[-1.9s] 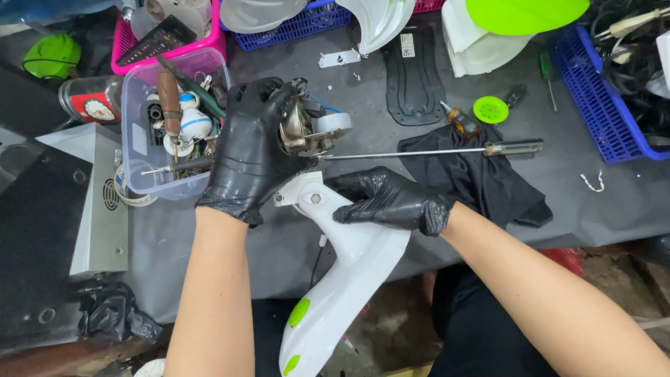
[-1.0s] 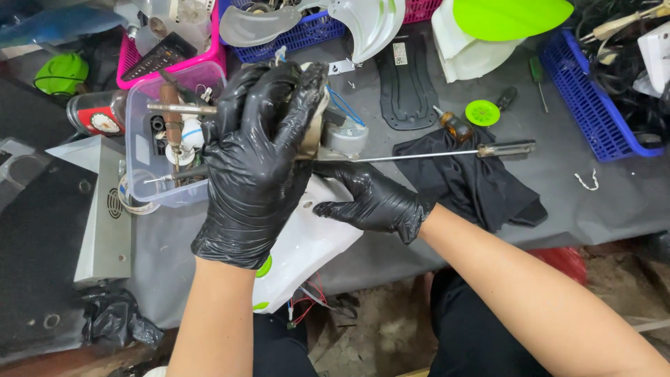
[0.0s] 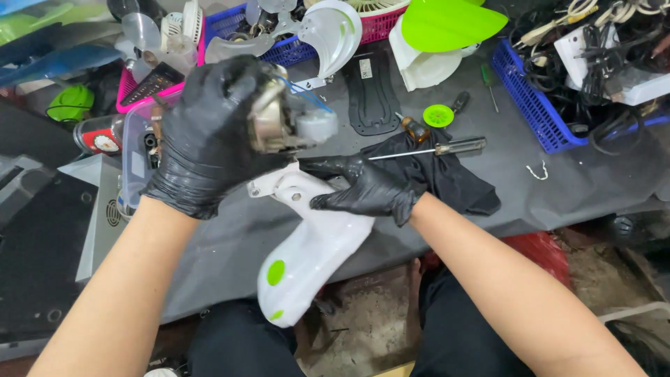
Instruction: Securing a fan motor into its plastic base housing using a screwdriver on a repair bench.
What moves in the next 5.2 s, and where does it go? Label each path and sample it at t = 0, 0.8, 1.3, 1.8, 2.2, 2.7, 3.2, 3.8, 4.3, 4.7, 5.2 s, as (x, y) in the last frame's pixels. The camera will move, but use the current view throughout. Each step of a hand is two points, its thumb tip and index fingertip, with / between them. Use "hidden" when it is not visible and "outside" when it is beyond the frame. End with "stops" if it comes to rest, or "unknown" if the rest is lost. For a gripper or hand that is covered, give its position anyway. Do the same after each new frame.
metal fan motor: (281, 117) (270, 175) (272, 175) (274, 174) (276, 169) stops
white plastic fan base housing with green buttons: (319, 236) (360, 243) (360, 232) (361, 224) (363, 218) (363, 213) (363, 213) (366, 217) stops
left hand: (298, 143)/(264, 72) (296, 185)/(264, 155) (290, 186)/(263, 157) (299, 179)/(272, 159) (298, 181)/(270, 159) (297, 175)/(270, 177) (299, 180)/(271, 169) (298, 181)/(270, 165) (296, 179)/(269, 166) (297, 185)/(269, 163) (296, 191)/(267, 162)
right hand: (315, 204)/(302, 162) (342, 197)/(333, 183) (340, 184)/(332, 167) (335, 179)/(328, 174) (323, 183)/(314, 177) (313, 181)/(305, 171) (312, 183)/(306, 176) (309, 182)/(309, 173) (312, 183)/(307, 173) (311, 181)/(306, 173) (317, 179)/(312, 172)

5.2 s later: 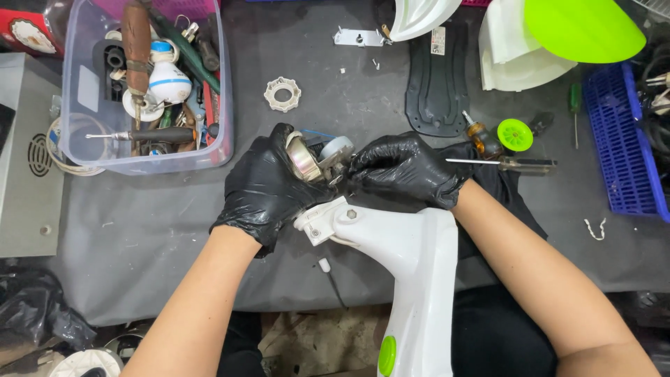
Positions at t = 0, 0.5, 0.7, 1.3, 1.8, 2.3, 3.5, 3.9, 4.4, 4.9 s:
white plastic fan base housing with green buttons: (419, 254) (409, 269) (407, 266) (413, 265) (414, 264) (415, 265) (415, 279) stops
left hand: (334, 193)/(297, 139) (315, 197)/(295, 139) (315, 191)/(296, 139) (338, 201)/(303, 142) (336, 205)/(304, 145) (339, 203)/(302, 141) (335, 195)/(296, 140) stops
right hand: (359, 179)/(355, 168) (350, 204)/(336, 189) (350, 205)/(335, 200) (352, 197)/(345, 191) (344, 197)/(345, 190) (345, 195)/(345, 185) (342, 188)/(336, 180) (347, 185)/(342, 184) (341, 189)/(341, 183) (335, 184)/(332, 180)

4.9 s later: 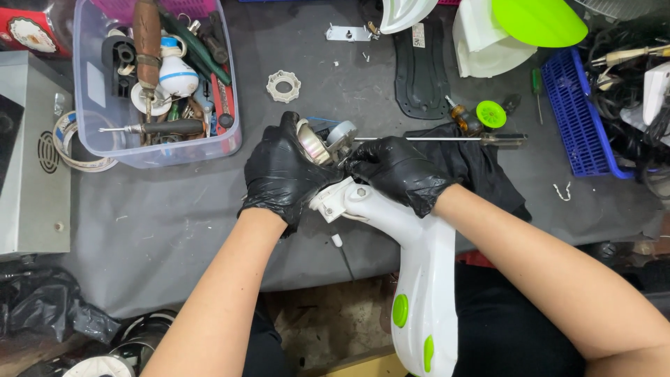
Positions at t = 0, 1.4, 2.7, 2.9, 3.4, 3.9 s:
stubby amber-handled screwdriver: (461, 117) (461, 117) (460, 111) (482, 98) (389, 178) (388, 182)
left hand: (344, 175)/(301, 123) (346, 174)/(303, 127) (350, 170)/(309, 127) (347, 165)/(312, 133) (362, 171)/(316, 128) (357, 175)/(314, 131)
right hand: (343, 164)/(339, 161) (350, 167)/(345, 163) (457, 117)/(461, 114) (477, 104)/(473, 94) (391, 173)/(383, 162) (392, 185)/(386, 179)

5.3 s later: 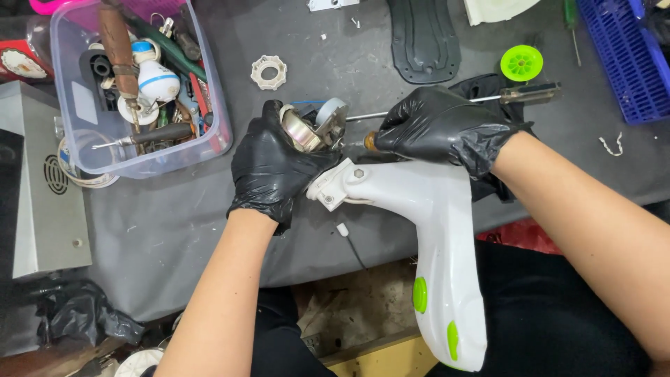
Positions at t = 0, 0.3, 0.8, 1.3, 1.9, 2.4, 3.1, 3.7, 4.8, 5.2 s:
white plastic fan base housing with green buttons: (440, 220) (441, 217) (441, 218) (440, 219) (439, 227) (442, 227) (440, 224) (439, 228) (459, 222) (454, 208)
stubby amber-handled screwdriver: (374, 141) (371, 144) (377, 147) (381, 147) (380, 151) (384, 155) (387, 148) (394, 148) (465, 129) (450, 107)
left hand: (345, 153)/(292, 116) (339, 153)/(289, 114) (345, 151)/(294, 114) (348, 151)/(294, 116) (344, 149)/(289, 117) (336, 148)/(285, 111) (342, 148)/(285, 112) (338, 151)/(292, 117) (356, 143)/(297, 100) (363, 130)/(305, 92)
right hand: (368, 146)/(373, 140) (368, 154)/(371, 141) (371, 163)/(373, 143) (383, 156)/(379, 142) (384, 170)/(386, 144) (385, 168)/(387, 144) (396, 141)/(391, 130) (387, 144)/(392, 138) (434, 122)/(452, 125) (421, 121)/(442, 88)

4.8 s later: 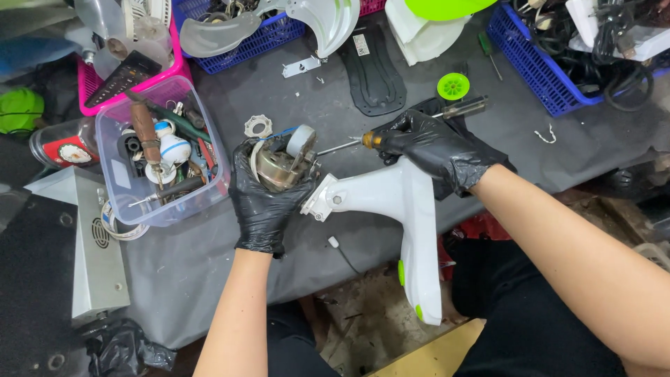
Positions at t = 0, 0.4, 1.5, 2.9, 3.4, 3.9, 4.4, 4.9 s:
white plastic fan base housing with green buttons: (411, 212) (412, 204) (416, 223) (420, 236) (423, 241) (421, 239) (424, 243) (419, 226)
stubby amber-handled screwdriver: (379, 139) (375, 127) (351, 166) (354, 166) (352, 167) (352, 164) (355, 167) (357, 159)
left hand: (323, 166)/(274, 143) (330, 157)/(281, 137) (321, 173)/(281, 151) (326, 168)/(283, 149) (324, 169)/(284, 153) (324, 171)/(281, 152) (325, 170)/(283, 150) (332, 169)/(286, 149)
right hand: (373, 140)/(392, 141) (370, 143)/(381, 117) (358, 166)/(352, 162) (356, 173)/(354, 161) (358, 176)/(366, 175) (360, 168)/(369, 169) (360, 172)/(364, 174) (362, 169)/(370, 166)

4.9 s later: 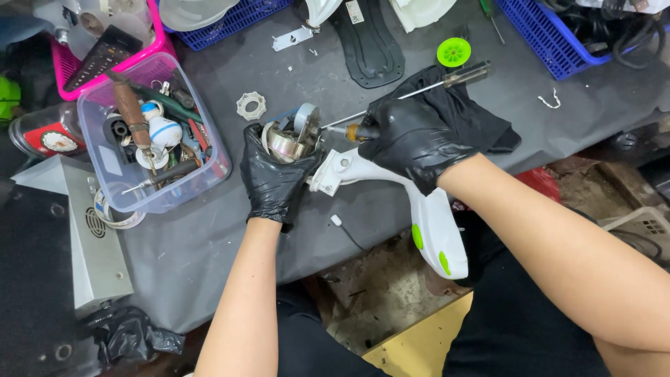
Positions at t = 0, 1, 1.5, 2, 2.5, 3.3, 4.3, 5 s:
metal fan motor: (292, 136) (272, 139) (259, 137) (256, 136) (260, 140) (272, 134) (277, 132) (278, 129)
white plastic fan base housing with green buttons: (424, 199) (406, 184) (396, 181) (400, 179) (407, 181) (411, 177) (426, 203) (433, 213)
stubby amber-handled screwdriver: (359, 132) (398, 94) (371, 119) (375, 112) (391, 101) (390, 87) (348, 133) (347, 133)
left hand: (333, 143)/(283, 124) (308, 144)/(252, 118) (290, 153)/(233, 117) (295, 154)/(234, 114) (297, 160)/(228, 117) (314, 143)/(257, 125) stops
right hand: (364, 141)/(372, 139) (386, 88)/(383, 92) (363, 121)/(363, 124) (372, 116)/(370, 118) (376, 106)/(378, 110) (376, 101)/(382, 92) (349, 138)/(342, 124) (348, 138)/(342, 115)

